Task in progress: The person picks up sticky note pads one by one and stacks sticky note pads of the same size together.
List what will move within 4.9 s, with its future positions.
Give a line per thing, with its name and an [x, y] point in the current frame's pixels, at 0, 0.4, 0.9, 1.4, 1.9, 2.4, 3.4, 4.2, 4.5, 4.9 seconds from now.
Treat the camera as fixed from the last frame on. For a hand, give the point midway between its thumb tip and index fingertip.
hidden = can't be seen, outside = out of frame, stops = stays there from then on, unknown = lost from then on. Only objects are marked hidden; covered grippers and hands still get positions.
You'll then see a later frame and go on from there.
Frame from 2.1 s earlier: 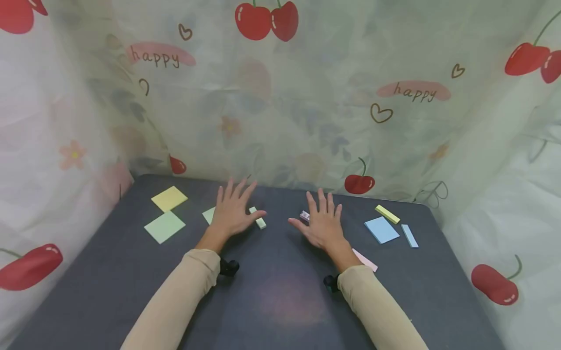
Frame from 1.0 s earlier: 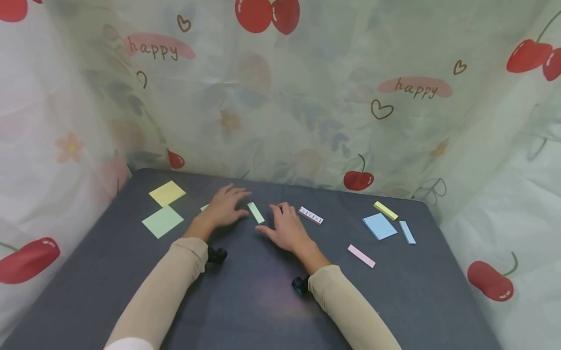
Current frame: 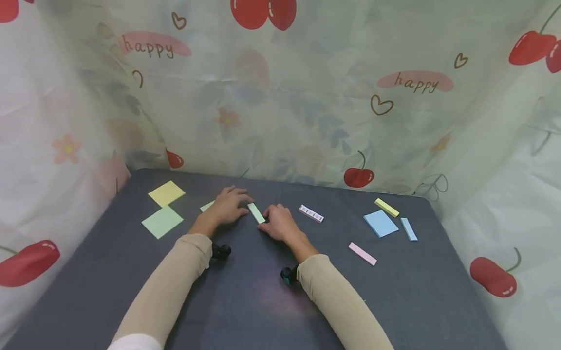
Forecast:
narrow green sticky note pad: [256, 213] [257, 213] [263, 213] [270, 212] [277, 212] [281, 215] [282, 218] [280, 213] [277, 209] [274, 211]
left hand: [252, 204] [253, 206] [255, 207] [260, 209] [267, 211] [268, 212] [271, 212] [271, 216] [268, 211] [265, 213]
right hand: [262, 220] [266, 220] [271, 216] [277, 214] [286, 214] [290, 216] [290, 220] [288, 216] [285, 214] [283, 215]

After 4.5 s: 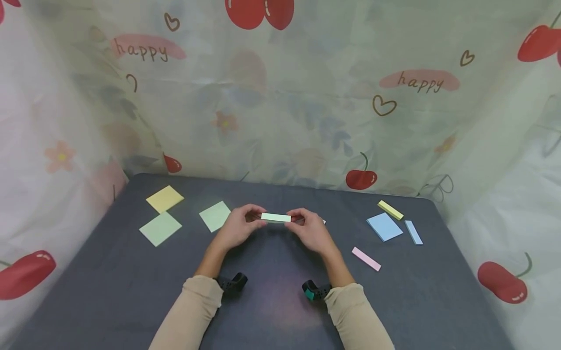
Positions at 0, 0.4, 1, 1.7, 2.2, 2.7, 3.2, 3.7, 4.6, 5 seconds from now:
narrow pink sticky note pad with printed back: [323, 221] [323, 221] [323, 221] [323, 221] [323, 221] [323, 221] [312, 217] [312, 219] [311, 218] [303, 215]
left hand: [268, 216] [265, 217] [264, 223] [265, 223] [272, 214] [289, 210] [301, 209] [306, 213] [303, 213] [297, 209]
right hand: [286, 218] [284, 220] [282, 225] [283, 224] [295, 219] [313, 216] [317, 219] [318, 222] [316, 217] [309, 213]

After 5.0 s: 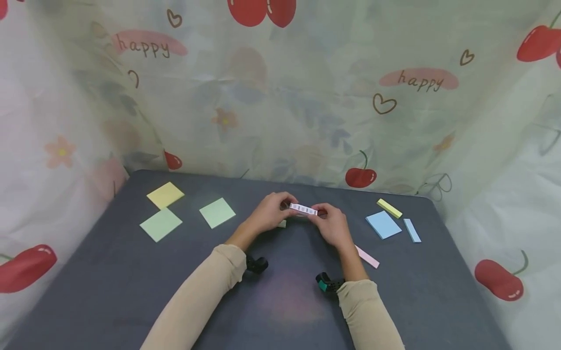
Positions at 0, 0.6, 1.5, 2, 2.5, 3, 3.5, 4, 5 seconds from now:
narrow pink sticky note pad with printed back: [303, 210] [286, 210] [279, 213] [280, 213] [279, 215] [274, 220] [277, 213] [275, 212] [273, 218]
left hand: [296, 207] [279, 208] [271, 207] [270, 211] [269, 211] [269, 209] [266, 208] [266, 211] [262, 214]
right hand: [309, 210] [293, 210] [289, 213] [288, 214] [286, 218] [280, 223] [284, 216] [283, 215] [281, 220]

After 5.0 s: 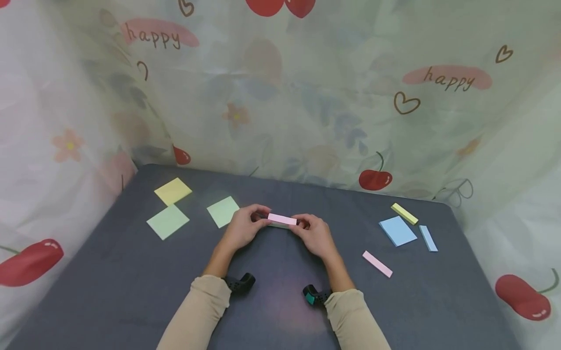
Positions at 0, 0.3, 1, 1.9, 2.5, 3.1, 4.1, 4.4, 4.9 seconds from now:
right hand: [290, 221] [290, 222] [291, 223] [290, 224] [291, 224] [292, 222] [306, 216] [319, 217] [345, 224]

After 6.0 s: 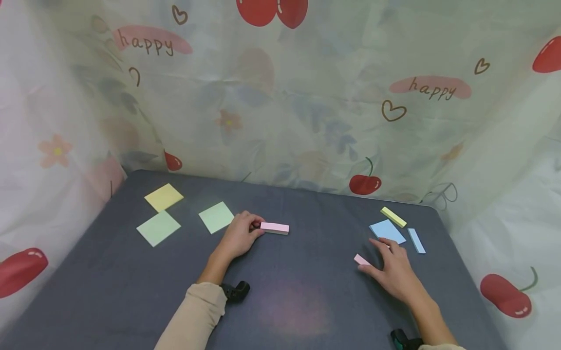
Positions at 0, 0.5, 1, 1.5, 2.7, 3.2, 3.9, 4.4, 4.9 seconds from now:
narrow pink sticky note pad: [366, 265] [366, 265] [366, 264] [366, 263] [346, 240] [322, 228] [296, 221] [288, 217] [285, 219]
right hand: [361, 250] [362, 259] [360, 261] [360, 258] [341, 238] [319, 226] [292, 218] [285, 214] [282, 217]

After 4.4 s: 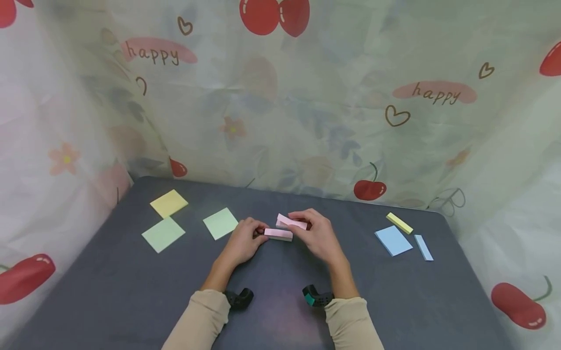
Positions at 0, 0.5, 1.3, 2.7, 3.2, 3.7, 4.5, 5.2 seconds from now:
narrow pink sticky note pad: [292, 223] [289, 225] [283, 227] [280, 221] [280, 225] [281, 225] [279, 227] [279, 230]
right hand: [289, 220] [286, 222] [281, 224] [285, 217] [283, 223] [284, 224] [289, 228] [288, 232]

